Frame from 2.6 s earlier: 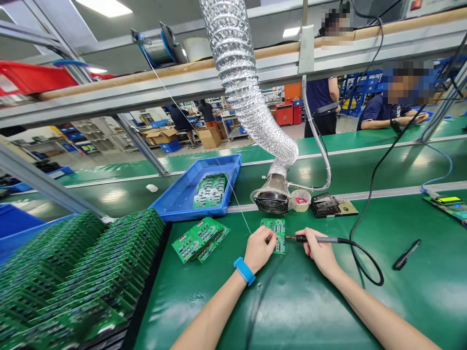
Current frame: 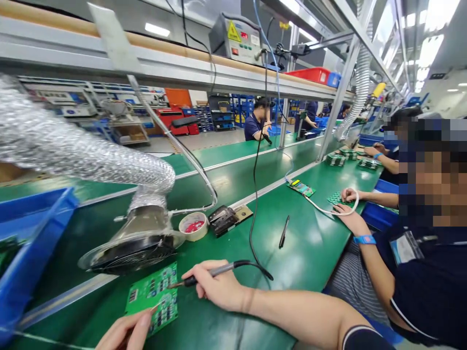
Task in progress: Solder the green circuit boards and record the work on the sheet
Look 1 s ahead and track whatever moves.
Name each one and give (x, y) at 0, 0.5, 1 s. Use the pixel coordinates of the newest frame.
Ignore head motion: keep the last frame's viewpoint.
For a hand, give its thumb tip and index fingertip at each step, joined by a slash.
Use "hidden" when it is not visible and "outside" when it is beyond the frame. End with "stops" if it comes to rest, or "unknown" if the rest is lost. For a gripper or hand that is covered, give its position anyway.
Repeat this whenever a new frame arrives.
soldering iron: (210, 273) (233, 277) (253, 248)
right hand: (192, 267)/(178, 284) (213, 262)/(200, 250) (230, 228)/(216, 230)

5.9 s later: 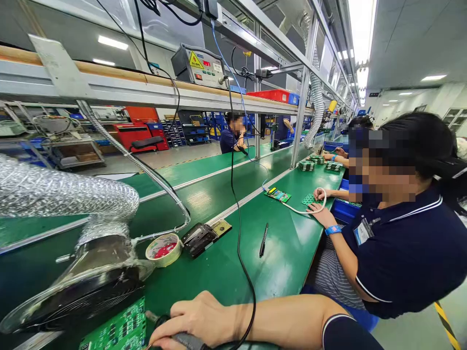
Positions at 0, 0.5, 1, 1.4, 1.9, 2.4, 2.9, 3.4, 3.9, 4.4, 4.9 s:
soldering iron: (184, 339) (186, 329) (201, 296) (195, 288) (190, 304) (181, 327) (180, 326) (178, 325) (180, 330) (178, 337) (180, 332)
right hand: outside/(153, 341) (157, 338)/(155, 331) (174, 299)/(162, 299) (166, 297)/(162, 304) (162, 311)/(157, 320) (145, 339)/(141, 346) (143, 339)/(141, 346) (145, 338)/(142, 348) (148, 340)/outside (147, 346)/outside (151, 340)/outside

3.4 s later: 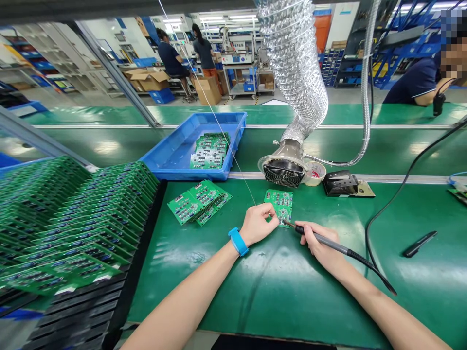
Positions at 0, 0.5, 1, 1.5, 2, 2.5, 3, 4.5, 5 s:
soldering iron: (321, 238) (322, 242) (322, 246) (322, 244) (331, 239) (338, 233) (339, 233) hidden hidden
solder wire: (246, 184) (246, 184) (248, 185) (234, 184) (229, 189) stops
green circuit board: (279, 208) (279, 208) (279, 208) (279, 208) (279, 209) (278, 206) (278, 208) (20, 296) (39, 285)
left hand: (274, 218)/(273, 221) (274, 218)/(274, 222) (276, 222)/(275, 226) (261, 197)/(263, 202) (268, 204)/(277, 201) (279, 228)/(288, 228) (278, 224)/(281, 220) (75, 279)/outside (95, 270)/outside
right hand: (304, 225)/(295, 225) (305, 227)/(294, 227) (304, 230)/(293, 231) (306, 230)/(294, 230) (315, 223)/(303, 225) (323, 216)/(311, 217) (325, 216)/(312, 217) unknown

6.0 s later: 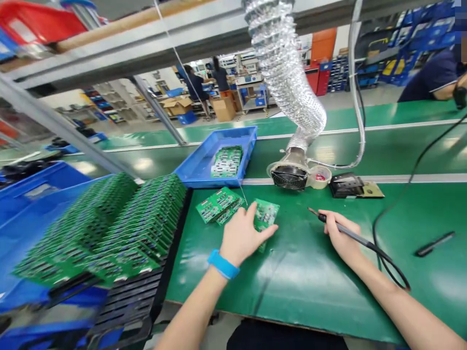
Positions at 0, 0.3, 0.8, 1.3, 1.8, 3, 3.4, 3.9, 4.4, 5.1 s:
soldering iron: (340, 227) (345, 230) (344, 233) (345, 231) (337, 231) (340, 232) (339, 233) (340, 232) (331, 239) (331, 239)
solder wire: (242, 192) (242, 192) (242, 192) (263, 187) (261, 190) (256, 193) stops
green circuit board: (263, 220) (285, 231) stops
left hand: (272, 225)/(254, 202) (290, 221)/(272, 209) (258, 208)/(257, 203) (291, 212)/(292, 216) (295, 216)/(296, 220) (287, 210)/(290, 211) (287, 218)/(286, 222) (286, 218)/(285, 223) (287, 220)/(286, 225) (288, 222)/(287, 227)
right hand: (329, 214)/(320, 214) (331, 214)/(320, 215) (327, 216)/(316, 217) (327, 216)/(317, 221) (321, 218)/(311, 223) (323, 218)/(313, 223) (323, 218)/(313, 223) (323, 218)/(313, 223) (312, 223)/(303, 227) (313, 224)/(304, 229)

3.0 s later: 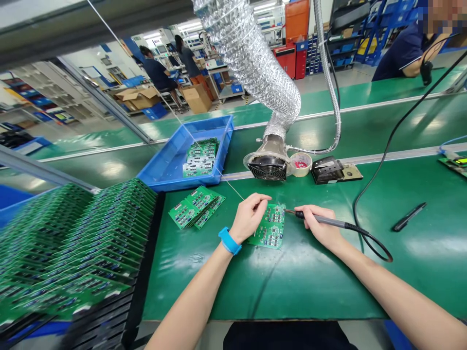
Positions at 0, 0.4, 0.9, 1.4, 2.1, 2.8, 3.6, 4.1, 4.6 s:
soldering iron: (323, 219) (321, 219) (322, 219) (314, 227) (314, 228) (315, 229) (313, 231) (313, 235) (312, 231)
solder wire: (233, 189) (235, 189) (234, 189) (236, 191) (236, 191) (212, 195) (232, 197) stops
left hand: (268, 203)/(272, 203) (270, 212)/(269, 216) (268, 212)/(267, 216) (270, 213)/(269, 219) (271, 215)/(270, 221) (255, 203)/(250, 209) (271, 217)/(266, 222) (266, 211)/(265, 216) (267, 215)/(265, 220)
right hand: (305, 207)/(296, 213) (305, 206)/(296, 213) (305, 207)/(296, 212) (295, 213)/(286, 219) (295, 214)/(287, 220) (296, 215)/(287, 221) (293, 217)/(285, 224) (293, 221)/(284, 226) (294, 217)/(285, 221)

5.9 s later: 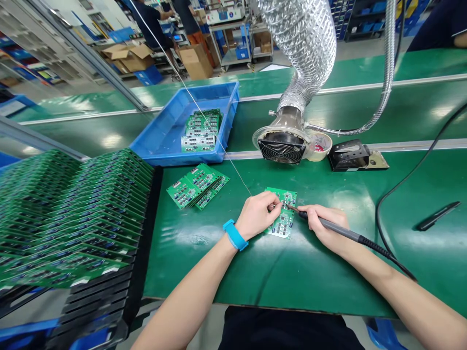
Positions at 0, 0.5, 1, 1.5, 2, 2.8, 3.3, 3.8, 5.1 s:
soldering iron: (331, 226) (341, 236) (342, 237) (341, 237) (344, 238) (354, 232) (337, 270) (320, 275) (319, 280)
solder wire: (241, 179) (239, 177) (243, 180) (244, 179) (247, 182) (216, 175) (226, 197) (230, 197) (232, 196)
left hand: (279, 204)/(277, 211) (276, 210)/(273, 216) (280, 214)/(279, 220) (282, 215)/(279, 221) (283, 218)/(281, 223) (266, 198)/(261, 205) (273, 224)/(270, 230) (273, 225)/(270, 231) (272, 227)/(277, 231)
right hand: (309, 207)/(298, 212) (318, 215)/(304, 222) (319, 219)/(305, 226) (317, 219)/(304, 226) (320, 220)/(307, 227) (329, 213)/(312, 219) (314, 246)/(305, 237) (302, 251)/(291, 244) (302, 254)/(291, 249)

